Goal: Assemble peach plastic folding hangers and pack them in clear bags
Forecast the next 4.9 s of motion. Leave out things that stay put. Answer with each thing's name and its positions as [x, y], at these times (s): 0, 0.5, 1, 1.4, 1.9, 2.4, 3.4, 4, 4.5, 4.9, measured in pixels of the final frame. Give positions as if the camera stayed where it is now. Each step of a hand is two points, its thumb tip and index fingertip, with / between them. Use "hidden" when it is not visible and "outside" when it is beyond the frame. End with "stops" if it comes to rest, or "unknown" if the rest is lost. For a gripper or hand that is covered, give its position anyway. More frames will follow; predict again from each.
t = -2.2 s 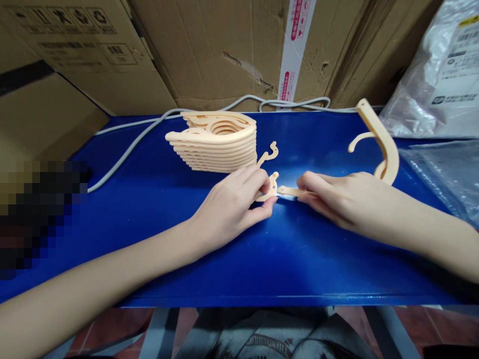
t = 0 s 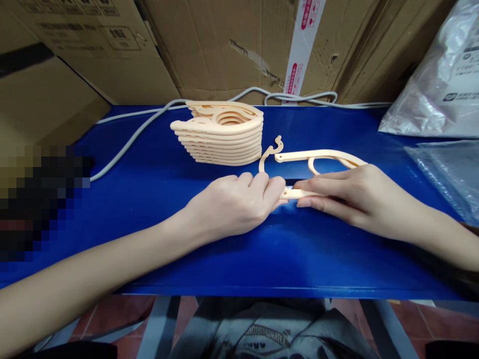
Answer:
peach folding hanger body: [329, 169] [329, 167] [315, 164] [311, 167] [324, 176] [320, 181] [320, 177] [302, 211] [276, 222] [275, 202]
peach hanger hook piece: hidden hidden hidden hidden hidden [293, 173] hidden [284, 188] [282, 192] [286, 188]
left hand: [282, 193]/[259, 197] [283, 196]/[265, 196] [281, 190]/[263, 191] [278, 184]/[263, 185] [272, 212]/[272, 215] [281, 200]/[291, 197] [283, 203]/[290, 196] [280, 192]/[278, 190] [279, 200]/[273, 197] [274, 189]/[279, 190]
right hand: [303, 200]/[287, 196] [302, 201]/[287, 196] [312, 183]/[307, 179] [318, 158]/[316, 164] [319, 158]/[314, 162] [315, 162]/[311, 157] [318, 169]/[324, 171] [303, 211]/[319, 218] [293, 200]/[292, 198] [289, 146]/[280, 142]

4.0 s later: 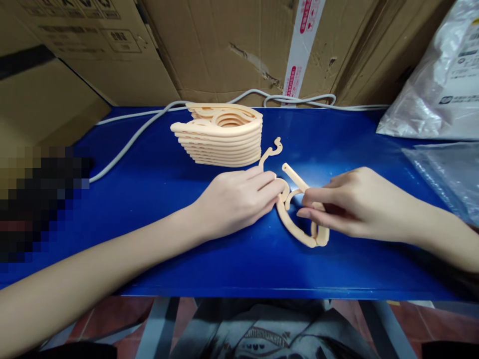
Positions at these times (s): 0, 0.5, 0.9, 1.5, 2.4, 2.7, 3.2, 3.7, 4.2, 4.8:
peach folding hanger body: [301, 212] [275, 223] [274, 203] [271, 191] [275, 187] [276, 185] [277, 182] [280, 182] stops
peach hanger hook piece: [283, 189] [281, 193] [285, 190] [279, 179] hidden hidden hidden hidden hidden hidden
peach hanger hook piece: [267, 154] [267, 154] [269, 154] [326, 156] [357, 170] [339, 157] [321, 169] [328, 180] [321, 185] [317, 188]
left hand: [279, 194]/[277, 191] [278, 202]/[272, 198] [273, 191]/[278, 191] [266, 179]/[267, 182] [286, 204]/[284, 196] [284, 198]/[281, 199] [285, 195]/[282, 198] [288, 198]/[284, 199] [288, 200]/[284, 201] [287, 201]/[293, 195]
right hand: [302, 212]/[318, 219] [291, 201]/[290, 199] [288, 147]/[279, 144] [347, 146]/[349, 144] [324, 169]/[316, 158] [320, 164]/[315, 156] [319, 172]/[306, 166] [307, 188]/[311, 190] [305, 191]/[298, 188] [310, 195]/[294, 174]

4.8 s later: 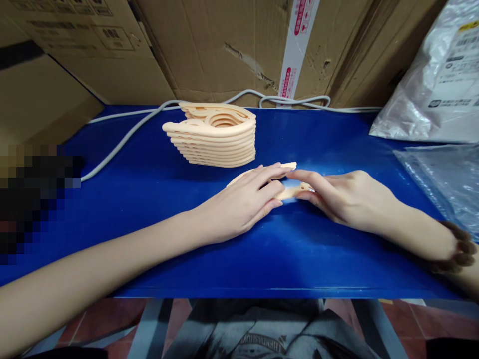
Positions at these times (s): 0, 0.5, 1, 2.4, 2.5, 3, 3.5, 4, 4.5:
peach hanger hook piece: [308, 187] [302, 199] hidden [303, 190] [303, 190] [301, 191] [305, 192] hidden hidden
left hand: [279, 200]/[286, 194] [281, 202]/[293, 197] [282, 201]/[285, 203] [281, 204]/[278, 200] [281, 204]/[277, 200] [281, 205]/[278, 200] [282, 206]/[279, 199] [280, 206]/[280, 201] [281, 206]/[279, 212]

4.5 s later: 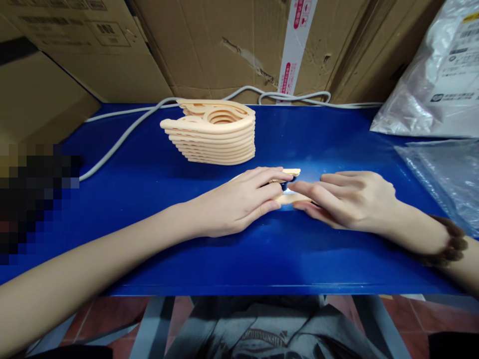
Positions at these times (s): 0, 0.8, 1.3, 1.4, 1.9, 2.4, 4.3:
peach folding hanger body: [277, 189] [272, 206] [273, 206] [272, 208] [272, 200] [273, 194] [302, 176]
peach hanger hook piece: hidden [327, 203] [287, 213] [280, 219] [290, 215] [291, 199] [276, 185]
left hand: [282, 203]/[280, 209] [276, 193]/[287, 181] [275, 190]/[287, 178] [274, 190]/[286, 179] [273, 192]/[284, 178] [274, 197]/[287, 176] [282, 200]/[286, 155]
right hand: [300, 201]/[290, 183] [306, 239]/[294, 215] [305, 253]/[302, 215] [298, 252]/[295, 220] [298, 224]/[292, 216] [300, 206]/[294, 201] [325, 158]/[324, 173]

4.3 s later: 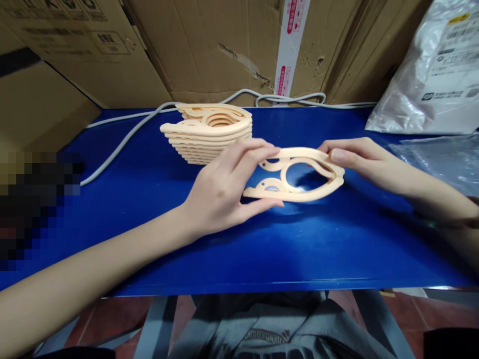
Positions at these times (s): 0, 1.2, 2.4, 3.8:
peach folding hanger body: [298, 175] [229, 84] [209, 111] [209, 113]
peach hanger hook piece: [274, 165] [200, 77] hidden hidden
peach hanger hook piece: [274, 184] [201, 101] hidden hidden
left hand: [280, 199]/[282, 155] [219, 135]/[199, 43] [200, 140]/[194, 88] [141, 57]/[136, 20]
right hand: [319, 157]/[320, 171] [312, 170]/[296, 156] [303, 186]/[292, 162] [304, 185]/[292, 161]

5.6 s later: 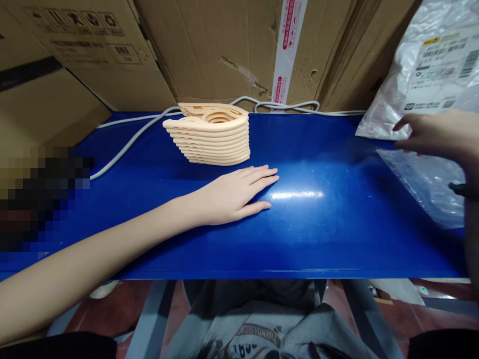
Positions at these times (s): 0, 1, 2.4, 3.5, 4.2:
clear plastic bag: [427, 182] [330, 170] [327, 190] [313, 191] [309, 179]
left hand: [271, 205]/[277, 179] [255, 180]/[265, 167] [256, 179]/[271, 159] [268, 247]/[285, 171] [265, 244]/[295, 187]

